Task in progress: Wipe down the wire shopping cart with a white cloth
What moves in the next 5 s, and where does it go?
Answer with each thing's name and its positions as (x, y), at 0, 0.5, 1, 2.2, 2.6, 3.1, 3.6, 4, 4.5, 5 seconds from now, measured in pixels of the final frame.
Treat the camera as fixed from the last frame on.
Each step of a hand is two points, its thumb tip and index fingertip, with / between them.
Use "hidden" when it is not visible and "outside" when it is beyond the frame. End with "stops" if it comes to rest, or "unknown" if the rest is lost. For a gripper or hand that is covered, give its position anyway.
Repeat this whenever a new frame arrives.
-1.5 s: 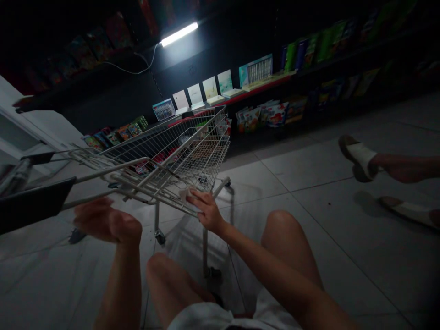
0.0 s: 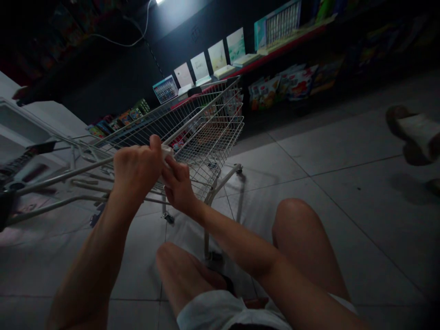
wire shopping cart: (172, 145) (172, 141) (168, 149) (173, 152) (172, 150) (167, 154) (166, 160) (166, 163) (170, 159) (166, 155)
white cloth: (167, 153) (169, 154) (174, 166) (197, 169) (197, 178) (138, 145) (154, 144) (207, 173) (189, 162) (179, 176)
left hand: (155, 151)/(154, 148) (151, 152)/(152, 157) (153, 156)/(147, 160) (147, 166)/(140, 168) (144, 164)/(138, 171) (136, 167)/(134, 176) (132, 176)/(125, 183) (135, 171)/(123, 180) (170, 152)/(163, 155) (171, 150)/(164, 153)
right hand: (167, 184)/(159, 164) (180, 177)/(169, 159) (189, 182)/(177, 169) (191, 177)/(194, 157) (197, 190)/(190, 176) (154, 169)/(131, 153) (166, 163)/(149, 148) (210, 186)/(202, 171) (194, 177)/(183, 162) (188, 190)/(177, 178)

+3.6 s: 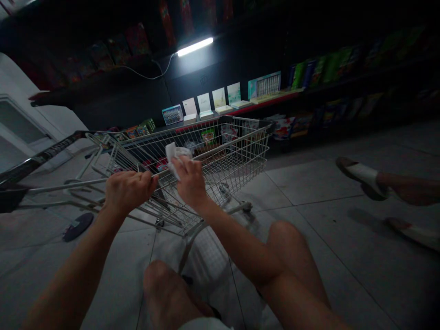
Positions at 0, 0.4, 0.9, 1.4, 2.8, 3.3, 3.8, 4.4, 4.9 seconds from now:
wire shopping cart: (184, 170) (184, 172) (185, 170) (182, 167) (180, 171) (178, 170) (176, 174) stops
white cloth: (176, 156) (210, 189) (197, 176) (186, 188) (216, 187) (208, 208) (208, 172) (208, 164) (224, 149)
left hand: (155, 178)/(145, 185) (159, 175)/(143, 182) (188, 164)/(178, 166) (188, 163)/(179, 165) (188, 162)/(179, 165) (187, 162)/(178, 165) (185, 165)/(176, 169) (179, 171)/(169, 175) (174, 170)/(168, 175)
right hand: (182, 173)/(172, 158) (211, 201)/(206, 186) (199, 190)/(192, 176) (193, 202)/(185, 189) (205, 191)/(212, 175) (208, 207)/(209, 194) (205, 188)/(202, 172) (208, 180)/(205, 161) (221, 170)/(218, 151)

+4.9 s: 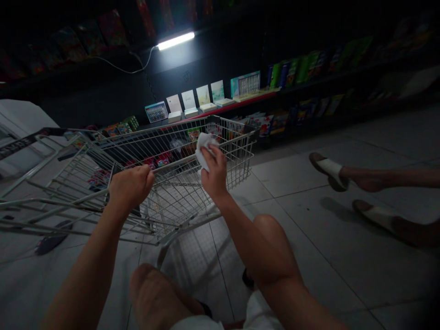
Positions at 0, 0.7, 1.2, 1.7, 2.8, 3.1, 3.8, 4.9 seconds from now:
wire shopping cart: (155, 179) (151, 179) (149, 178) (149, 177) (146, 178) (146, 178) (145, 180) (133, 186)
white cloth: (205, 148) (233, 139) (225, 161) (207, 163) (222, 205) (223, 202) (227, 194) (210, 195)
left hand: (152, 172)/(147, 178) (161, 171)/(149, 179) (188, 163)/(179, 166) (187, 164)/(177, 168) (176, 168)/(167, 170) (176, 168)/(166, 171) (166, 173)/(156, 179) (217, 163)/(207, 164)
right hand: (203, 170)/(198, 150) (228, 158)/(227, 138) (219, 178)/(223, 159) (206, 183)/(206, 164) (224, 209)/(230, 194) unknown

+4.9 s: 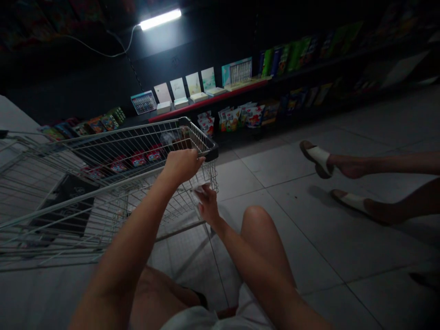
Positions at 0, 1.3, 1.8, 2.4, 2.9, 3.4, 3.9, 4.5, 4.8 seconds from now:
wire shopping cart: (110, 188) (101, 191) (96, 194) (95, 197) (97, 195) (99, 191) (93, 198) (86, 204) (89, 207)
white cloth: (200, 191) (202, 181) (179, 148) (198, 190) (207, 204) (201, 217) (208, 196) (186, 209) (191, 177)
left hand: (203, 158)/(194, 159) (188, 166)/(178, 170) (183, 180)/(172, 180) (181, 180)/(174, 177) (200, 169)/(185, 169) (198, 170)/(184, 170) (193, 178)/(181, 182) (173, 217)/(161, 226) (160, 232)/(150, 240)
right hand: (201, 202)/(193, 190) (201, 193)/(199, 177) (194, 156)/(178, 150) (201, 206)/(194, 190) (209, 216)/(202, 200) (207, 227)/(198, 213) (208, 211)/(205, 196) (188, 225)/(181, 211) (195, 197)/(189, 180)

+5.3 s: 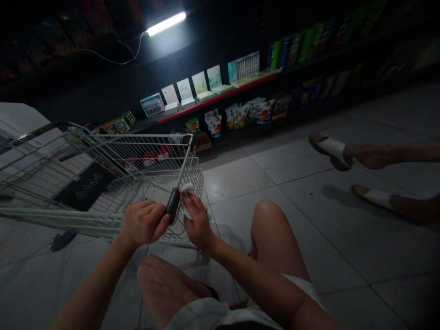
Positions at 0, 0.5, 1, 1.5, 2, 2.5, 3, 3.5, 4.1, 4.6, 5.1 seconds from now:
wire shopping cart: (120, 188) (124, 181) (127, 177) (132, 174) (131, 171) (131, 173) (131, 171) stops
white cloth: (186, 198) (182, 150) (186, 190) (186, 172) (171, 202) (181, 203) (188, 203) (187, 192) (188, 164) (199, 167) (203, 161)
left hand: (167, 213)/(160, 221) (164, 218)/(150, 225) (170, 193)/(168, 189) (166, 189)/(165, 190) (163, 190)/(160, 189) (159, 192)/(157, 192) (157, 196)/(152, 197) (149, 205)/(146, 206) (179, 171)/(173, 176) (179, 174)/(173, 178) (179, 175)/(173, 179)
right hand: (188, 216)/(180, 193) (191, 162)/(178, 154) (188, 208)/(181, 192) (187, 194)/(183, 173) (175, 221)/(169, 206) (186, 217)/(176, 204) (193, 212)/(184, 200) (187, 202)/(181, 188) (187, 177)/(180, 163) (195, 183)/(194, 167) (196, 178)/(199, 159)

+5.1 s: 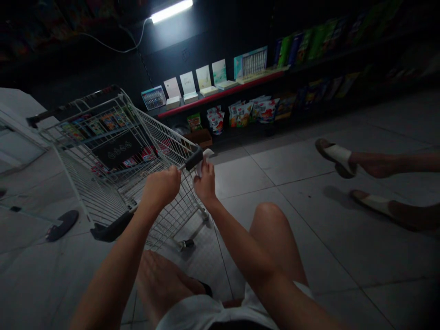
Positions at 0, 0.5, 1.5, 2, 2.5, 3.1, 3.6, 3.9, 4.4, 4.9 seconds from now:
wire shopping cart: (132, 165) (130, 163) (125, 169) (125, 166) (124, 168) (124, 167) (121, 171) (120, 174) (121, 177) (132, 165)
white cloth: (206, 159) (204, 172) (193, 203) (188, 218) (173, 210) (189, 216) (182, 163) (185, 167) (192, 203) (190, 207)
left hand: (180, 172)/(173, 176) (180, 175)/(173, 178) (179, 176)/(173, 180) (180, 173)/(175, 177) (184, 171)/(175, 175) (180, 172)/(173, 174) (177, 185)/(170, 186) (171, 194)/(163, 198) (181, 197)/(168, 204) (179, 194)/(167, 203)
right hand: (197, 176)/(201, 155) (205, 180)/(202, 165) unknown

